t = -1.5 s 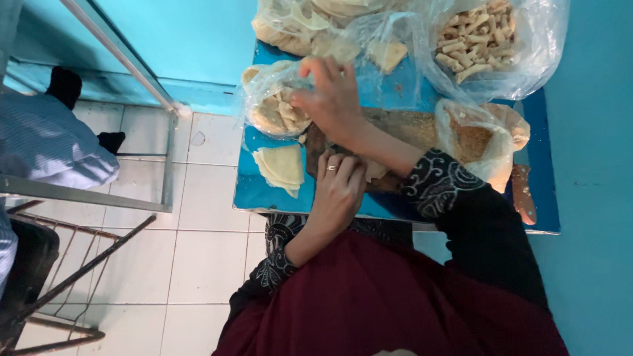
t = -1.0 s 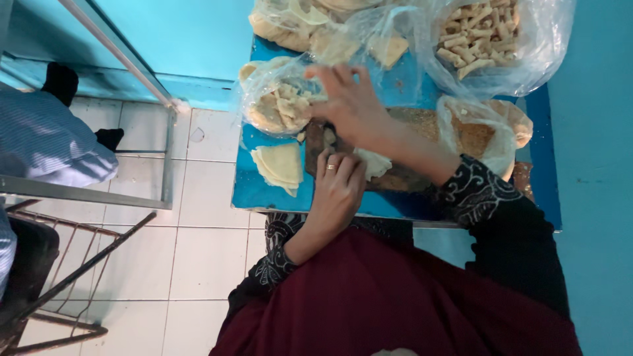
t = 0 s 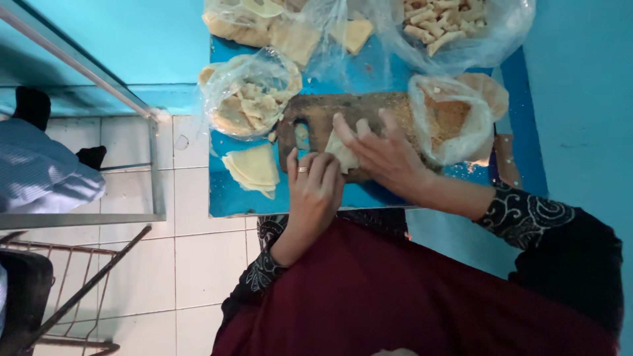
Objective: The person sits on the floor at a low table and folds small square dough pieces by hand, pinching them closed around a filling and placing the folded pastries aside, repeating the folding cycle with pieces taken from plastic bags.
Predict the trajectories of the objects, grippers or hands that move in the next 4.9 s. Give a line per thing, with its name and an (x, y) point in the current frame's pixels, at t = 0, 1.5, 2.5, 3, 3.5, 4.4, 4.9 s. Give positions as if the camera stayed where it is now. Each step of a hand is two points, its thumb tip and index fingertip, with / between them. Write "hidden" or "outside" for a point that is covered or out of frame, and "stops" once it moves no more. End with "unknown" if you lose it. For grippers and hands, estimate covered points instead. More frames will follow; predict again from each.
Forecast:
thin dough wrapper rolled into a small pastry: (342, 151) (351, 147) (356, 149) (355, 150) stops
right hand: (362, 147)/(346, 125) (347, 173)/(344, 159) (364, 162)/(368, 153) (366, 161)/(366, 154) (365, 164)/(366, 155) (367, 172)/(360, 160) (357, 158)/(359, 155)

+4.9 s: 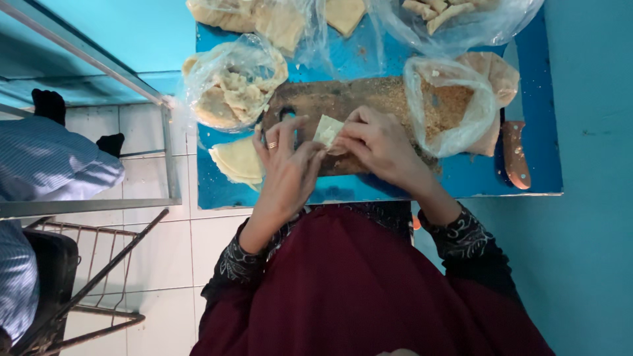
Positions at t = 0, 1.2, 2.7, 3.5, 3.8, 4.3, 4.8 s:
right hand: (338, 143)/(342, 139) (332, 146)/(332, 136) (345, 139)/(351, 133) (337, 151)/(330, 146) stops

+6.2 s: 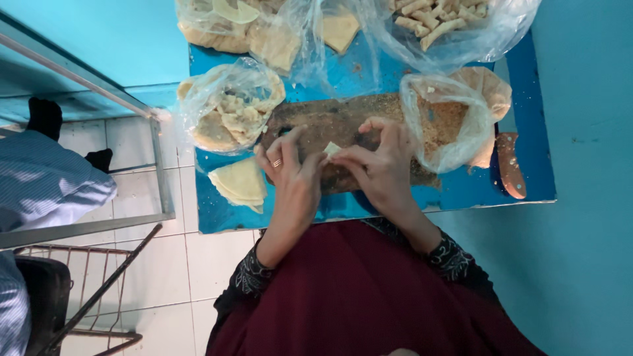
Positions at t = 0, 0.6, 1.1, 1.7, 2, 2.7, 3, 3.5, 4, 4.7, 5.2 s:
thin dough wrapper rolled into a small pastry: (331, 151) (326, 143) (335, 153) (339, 172) (346, 179) (346, 179) (341, 177) (349, 175) (369, 156) hidden hidden
stack of triangular dough wrappers: (238, 182) (238, 182) (238, 182) (238, 182) (238, 182) (238, 182) (238, 182) (238, 182) (238, 182) (267, 183) (424, 113)
left hand: (322, 162)/(321, 154) (301, 158)/(298, 131) (334, 178)/(321, 159) (350, 186)/(340, 170) (344, 183)/(343, 167) (344, 189)/(346, 171) (346, 183)/(335, 150) (348, 192)/(339, 169) (333, 200)/(320, 165) (262, 187)/(249, 180) (260, 182)/(249, 168)
right hand: (338, 162)/(338, 154) (338, 125)/(336, 107) (345, 167)/(360, 123) (351, 183)/(376, 164) (373, 171)/(380, 135) (353, 177)/(364, 149) (361, 174)/(365, 141) (360, 174)/(360, 144) (374, 157)/(369, 141) (272, 195)/(267, 146) (415, 131)/(432, 100)

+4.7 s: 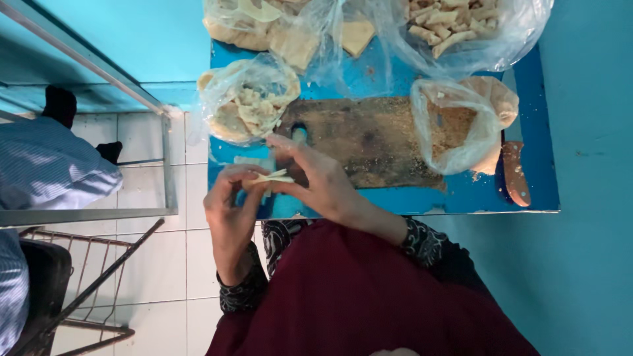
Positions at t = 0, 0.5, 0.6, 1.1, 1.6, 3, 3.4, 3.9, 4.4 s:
stack of triangular dough wrappers: (270, 178) (435, 114) (378, 130) (371, 157) (334, 162) (270, 164) (263, 170) stops
single thin dough wrapper: hidden hidden hidden hidden hidden (336, 153) (342, 146) (338, 163) (358, 136)
left hand: (265, 181)/(253, 172) (263, 175)/(253, 161) (277, 177)/(267, 162) (323, 184)/(312, 152) (320, 170)/(323, 155) (265, 165)/(246, 150) (315, 172)/(309, 164) (326, 173)/(328, 169) (261, 169)/(273, 168)
right hand: (275, 189)/(273, 138) (424, 133)/(443, 102) (379, 145)/(391, 119) (378, 150)/(382, 119) (343, 165)/(347, 140) (352, 165)/(351, 145) (352, 152)/(358, 134) (354, 169)/(361, 157) (365, 155)/(369, 147)

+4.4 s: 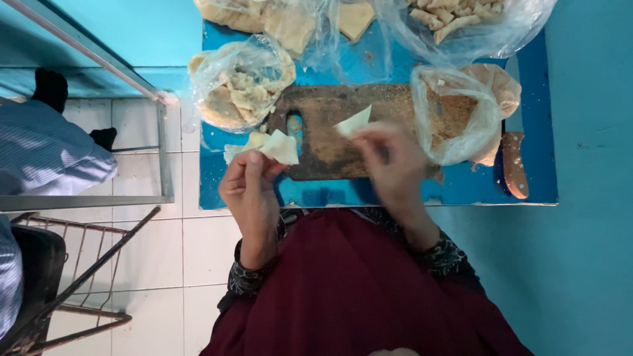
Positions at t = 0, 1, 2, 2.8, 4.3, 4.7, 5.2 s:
single thin dough wrapper: (354, 123) (331, 138) stops
single thin dough wrapper: (280, 147) (302, 135) (328, 180) (336, 160) (338, 149) stops
left hand: (254, 156)/(265, 155) (315, 145)/(305, 143) (336, 194)/(332, 169) (323, 165)/(316, 154) (330, 162)/(325, 146) stops
right hand: (361, 142)/(366, 134) (341, 155)/(339, 142) (335, 189)/(324, 151) (346, 154)/(352, 117) (290, 80)/(272, 83) (269, 70)/(243, 73) (246, 62)/(227, 62)

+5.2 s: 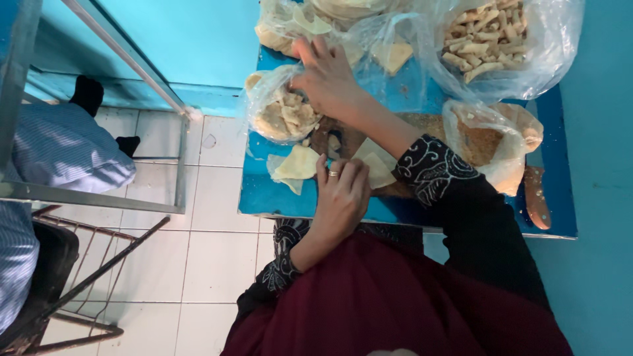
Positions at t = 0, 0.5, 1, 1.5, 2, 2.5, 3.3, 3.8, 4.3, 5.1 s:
left hand: (365, 183)/(365, 166) (367, 181)/(366, 165) (369, 184)/(365, 172) (370, 185)/(366, 172) (367, 187)/(364, 172) (371, 191)/(383, 165) (377, 186)/(368, 172) (377, 186)/(367, 178) (371, 185)/(364, 182) (358, 183)/(355, 180)
right hand: (299, 85)/(282, 83) (289, 78)/(274, 78) (391, 128)/(362, 138) (395, 179)/(384, 155) (383, 146)/(380, 141) (393, 173)/(383, 158) (339, 118)/(319, 105) (330, 96)/(316, 101) (402, 183)/(387, 163) (511, 128)/(524, 113)

